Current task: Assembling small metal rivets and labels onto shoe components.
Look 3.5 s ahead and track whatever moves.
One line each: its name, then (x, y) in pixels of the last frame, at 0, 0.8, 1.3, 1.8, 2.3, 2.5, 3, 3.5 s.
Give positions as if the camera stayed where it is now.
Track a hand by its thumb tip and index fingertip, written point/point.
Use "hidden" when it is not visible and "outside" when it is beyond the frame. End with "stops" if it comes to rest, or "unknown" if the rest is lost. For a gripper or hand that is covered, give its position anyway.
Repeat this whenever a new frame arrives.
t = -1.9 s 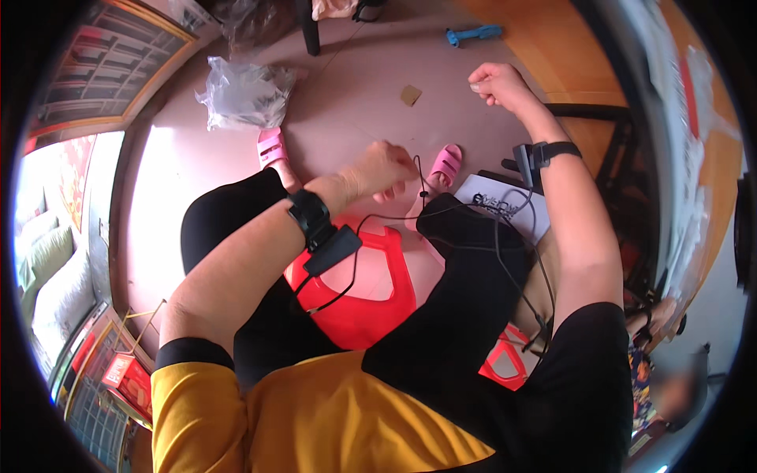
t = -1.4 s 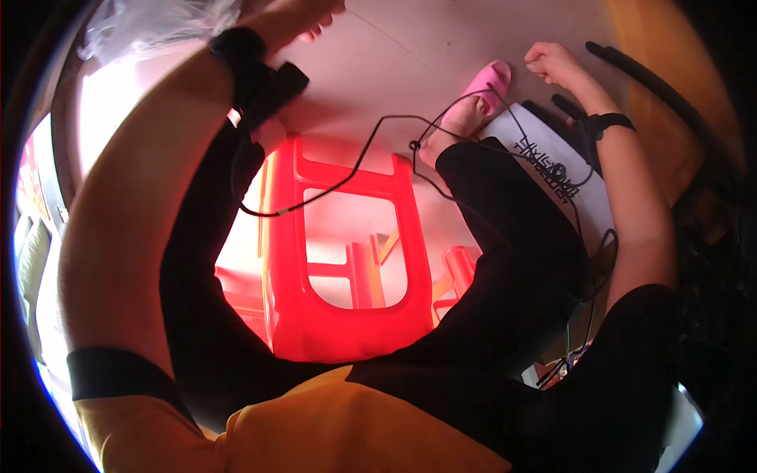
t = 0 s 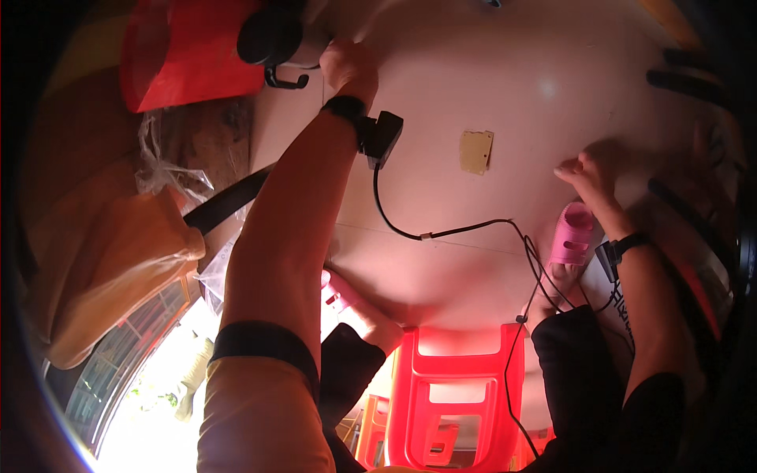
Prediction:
brown printed label with holes: (475, 151) (475, 151) (475, 151) (475, 159) (475, 165) (490, 159) (468, 193) (452, 208)
left hand: (354, 55)/(349, 51) (365, 61)/(365, 56) (366, 64)/(365, 64) (368, 69)/(368, 69) (410, 101)/(408, 105) (456, 155)/(454, 155) (464, 214)/(469, 214) (456, 230)/(453, 224)
right hand: (555, 169)/(571, 167) (557, 171)/(578, 173) (558, 167)/(573, 167) (480, 158)/(472, 143) (479, 152)/(478, 140) (492, 152)/(493, 147) (471, 193)/(467, 185) (466, 210)/(453, 210)

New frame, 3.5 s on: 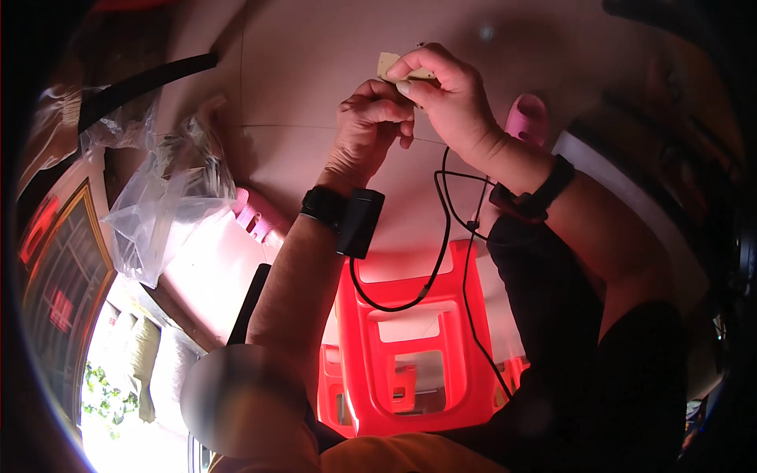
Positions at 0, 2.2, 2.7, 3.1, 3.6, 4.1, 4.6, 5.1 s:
brown printed label with holes: (400, 69) (406, 32) (391, 60) (444, 44) hidden hidden hidden hidden
left hand: (401, 106)/(397, 100) (381, 45)/(387, 39) (363, 44)/(375, 54) (358, 63)/(371, 75) (367, 81)/(377, 82) (363, 79)/(373, 80) (334, 70)/(357, 73) (356, 82)/(374, 91)
right hand: (414, 81)/(398, 77) (410, 33)/(399, 21) (393, 52)/(387, 43) (447, 45)/(438, 29) (389, 35)/(384, 27) (394, 37)/(389, 35) (373, 69)/(372, 66) (385, 40)/(382, 32)

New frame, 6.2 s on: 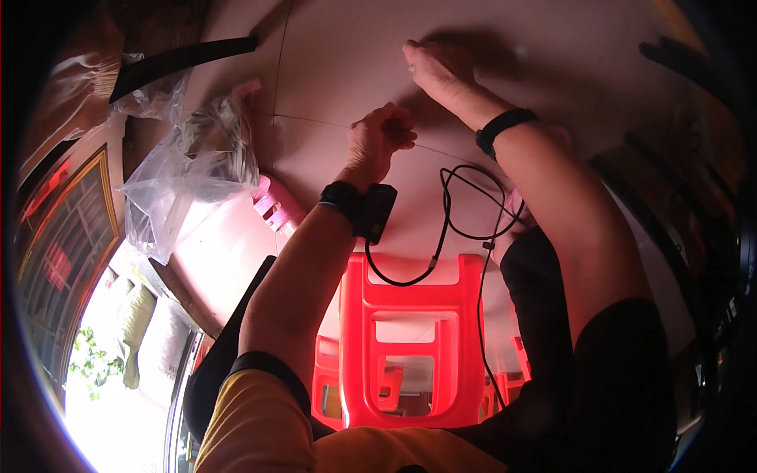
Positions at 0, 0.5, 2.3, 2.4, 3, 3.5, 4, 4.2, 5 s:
brown printed label with holes: hidden (500, 65) hidden hidden (472, 124) (384, 371) hidden hidden outside
red plastic stool: (412, 343) (412, 343) (412, 343) (412, 343) (412, 343) (412, 343) (419, 338) (400, 349) (406, 322)
left hand: (388, 104)/(405, 115) (428, 139)/(432, 162) (421, 188)/(400, 227) (435, 191)/(416, 226) (303, 390)/(304, 361) (265, 299)/(255, 282) (405, 361)/(403, 361) (420, 387)/(407, 381) (428, 378)/(410, 370)
right hand: (418, 61)/(417, 58) (472, 141)/(473, 136) (491, 67)/(498, 38) (503, 64)/(513, 36) (488, 123)/(484, 108) (427, 345)/(438, 320) unknown

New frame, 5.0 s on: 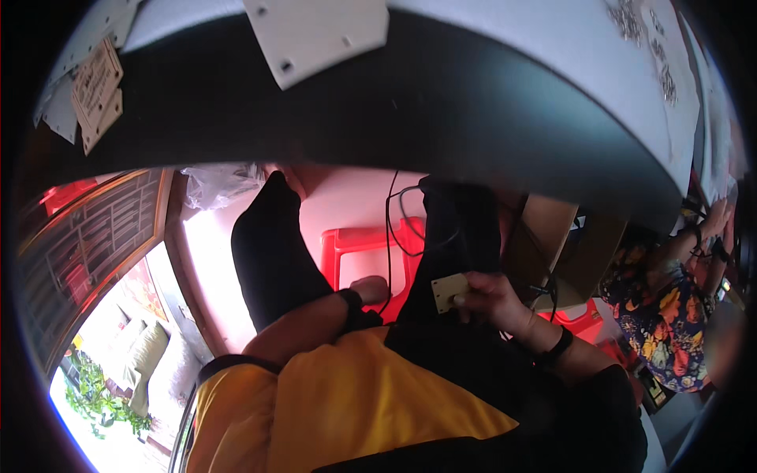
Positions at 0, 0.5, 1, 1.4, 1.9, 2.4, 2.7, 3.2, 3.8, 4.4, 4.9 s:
brown printed label with holes: (451, 292) (454, 235) (512, 179) (450, 195) (521, 222) (413, 251) (426, 264) (432, 303) (443, 387) outside outside
red plastic stool: (369, 260) (353, 216) (364, 220) (358, 199) (365, 206) stops
left hand: (391, 294)/(379, 296) (380, 244)/(365, 237) (381, 237)/(372, 230) (378, 226)/(367, 225) (375, 167)/(371, 188) (409, 82)/(391, 99) (510, 181)/(453, 152) unknown
right hand: (457, 297)/(453, 296) (459, 243)/(456, 242) (506, 199)/(518, 196) (455, 205)/(457, 185) (517, 236)/(501, 226) (425, 266)/(421, 265) (438, 276)/(436, 276) (450, 321)/(456, 315) (461, 395)/(466, 383) (586, 19)/outside (611, 31)/outside

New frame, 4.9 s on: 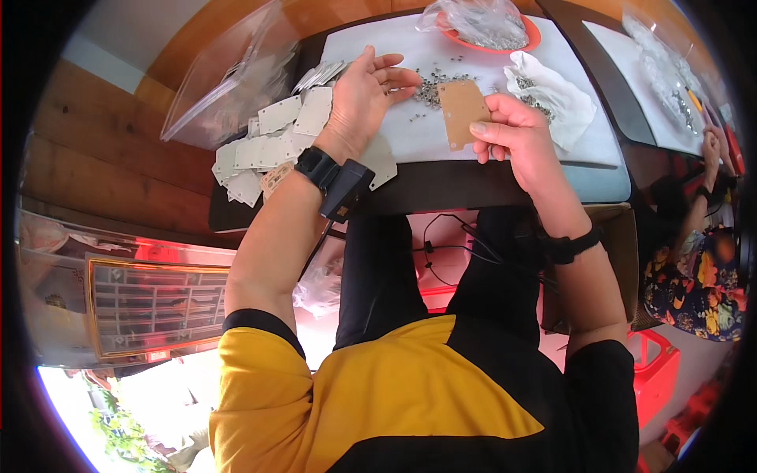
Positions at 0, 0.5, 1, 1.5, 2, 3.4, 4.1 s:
brown printed label with holes: (464, 114) (473, 110) (480, 111) (491, 109) hidden (461, 142) (462, 123)
grey shoe panel with holes: (381, 163) (381, 163) (381, 163) (381, 163) (381, 163) (381, 163) (366, 155)
left hand: (369, 49)/(401, 62) (369, 51)/(407, 62) (368, 145)/(381, 134) unknown
right hand: (475, 125)/(469, 114) (484, 123)/(476, 109) (490, 124)/(484, 107) (489, 123)/(487, 112) (479, 109)/(475, 98) (481, 144)/(468, 124) (478, 117)/(475, 111)

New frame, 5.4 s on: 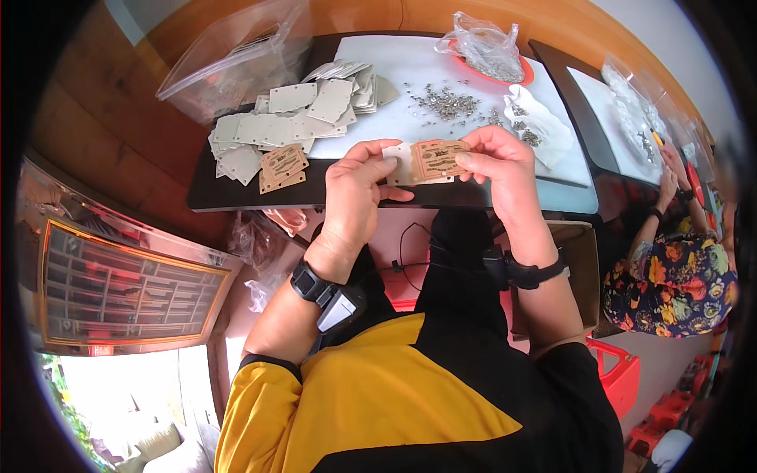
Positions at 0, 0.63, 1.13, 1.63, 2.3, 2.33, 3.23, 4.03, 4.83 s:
brown printed label with holes: (440, 160) (432, 130) (410, 133) (406, 127) (394, 127) (393, 129) (387, 126) stops
grey shoe panel with holes: (401, 163) (414, 122) (401, 122) (407, 121) hidden hidden hidden hidden hidden
left hand: (386, 159)/(395, 144) (421, 133)/(419, 109) (396, 135)/(392, 117) (392, 129)/(391, 110) (382, 133)/(383, 113) (382, 134)/(382, 112) (374, 126)/(383, 107) (384, 128)/(385, 119) (384, 126)/(384, 118)
right hand: (461, 158)/(464, 148) (452, 141)/(457, 126) (442, 146)/(450, 148) (435, 133)/(440, 128) (421, 133)/(425, 130) (421, 133)/(428, 131) (413, 133)/(422, 129) stops

